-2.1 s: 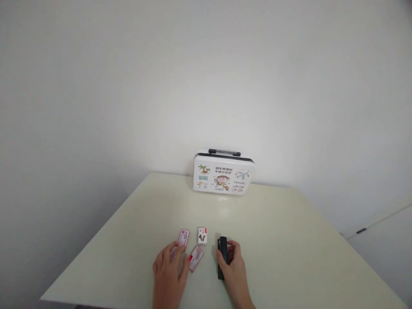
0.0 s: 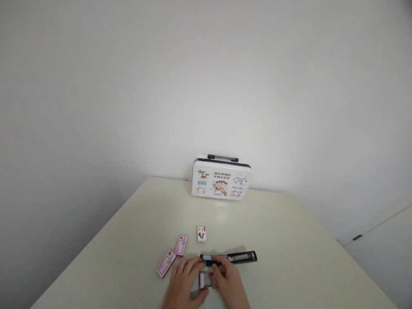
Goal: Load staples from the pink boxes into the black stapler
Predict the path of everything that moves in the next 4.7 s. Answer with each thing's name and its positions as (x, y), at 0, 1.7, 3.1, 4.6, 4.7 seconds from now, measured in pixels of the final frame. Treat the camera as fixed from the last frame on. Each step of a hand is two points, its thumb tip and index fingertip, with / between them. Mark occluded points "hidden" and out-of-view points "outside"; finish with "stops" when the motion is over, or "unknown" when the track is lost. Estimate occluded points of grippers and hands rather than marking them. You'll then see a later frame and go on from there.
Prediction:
black stapler: (227, 258) (227, 258) (214, 253) (189, 260) (182, 251)
pink staple box: (181, 245) (181, 245) (181, 245) (177, 240) (170, 234)
red and white staple box with sliding sleeve: (207, 280) (214, 276) (175, 277) hidden hidden
small white box with black picture: (202, 233) (202, 233) (202, 233) (185, 243) (178, 235)
left hand: (204, 291)/(207, 265) (209, 280)/(211, 267) (175, 275)/(175, 254) (181, 261)/(184, 242) (174, 252)/(177, 235)
right hand: (214, 263)/(212, 259) (230, 274)/(231, 280) (219, 259)/(220, 254) (190, 261)/(187, 251) (182, 250)/(180, 243)

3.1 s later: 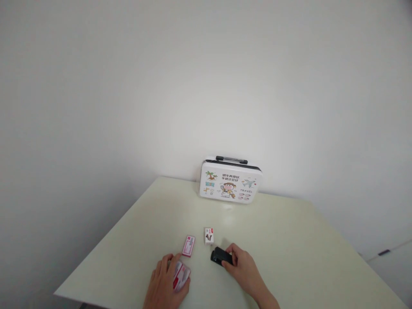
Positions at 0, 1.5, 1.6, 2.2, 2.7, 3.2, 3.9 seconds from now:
black stapler: (221, 257) (197, 262) (190, 251) (182, 241) stops
pink staple box: (189, 245) (185, 240) (178, 233) (169, 228) stops
red and white staple box with sliding sleeve: (182, 277) hidden hidden (172, 247) stops
small white box with black picture: (209, 235) (193, 243) (185, 235) (176, 229) stops
left hand: (183, 275)/(183, 254) (188, 261)/(191, 243) (182, 252)/(184, 235) (209, 270)/(214, 251) (221, 276)/(223, 254) stops
right hand: (227, 263)/(228, 257) (197, 262)/(195, 252) (190, 251)/(188, 243) (235, 265)/(238, 250) (236, 277)/(241, 258) stops

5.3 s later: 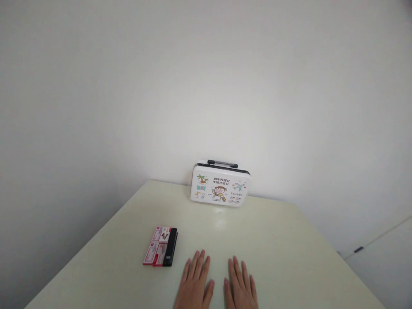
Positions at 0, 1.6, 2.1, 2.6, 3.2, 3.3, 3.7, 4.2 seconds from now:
black stapler: (170, 247) (213, 252) stops
red and white staple box with sliding sleeve: (160, 254) (160, 254) (186, 267) (216, 282) (202, 283) (202, 283) (220, 282) (213, 292)
left hand: (210, 281)/(212, 258) (195, 269)/(199, 252) unknown
right hand: (226, 279)/(230, 261) (233, 243)/(231, 237) unknown

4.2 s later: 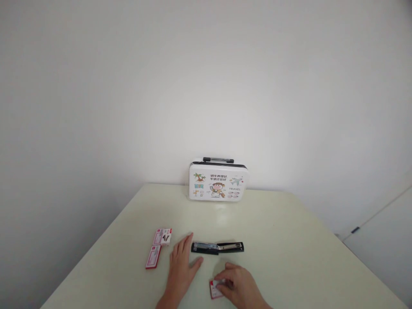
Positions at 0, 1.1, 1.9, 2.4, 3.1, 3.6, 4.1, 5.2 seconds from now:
black stapler: (216, 248) (222, 264) (210, 264) (232, 261) (218, 271) stops
pink staple box: (158, 237) (158, 237) (158, 237) (158, 237) (158, 237) (158, 237) (160, 236) (208, 275)
pink staple box: (153, 257) (153, 257) (153, 257) (153, 257) (154, 258) (203, 277) (209, 279) hidden
red and white staple box with sliding sleeve: (218, 288) (219, 287) (219, 287) (198, 283) (209, 280) (209, 280) hidden hidden
left hand: (198, 257)/(197, 241) (209, 277)/(207, 265) (198, 276)/(204, 258) (198, 300)/(208, 271) (157, 261)/(154, 250) (202, 297)/(206, 267) (161, 239)/(166, 226) (176, 239)/(175, 232)
right hand: (224, 289)/(216, 285) (227, 268)/(225, 273) (216, 271)/(212, 262) (229, 255)/(228, 250) (217, 267)/(216, 259) (217, 267)/(216, 259) (217, 267)/(216, 259) (232, 266)/(224, 262)

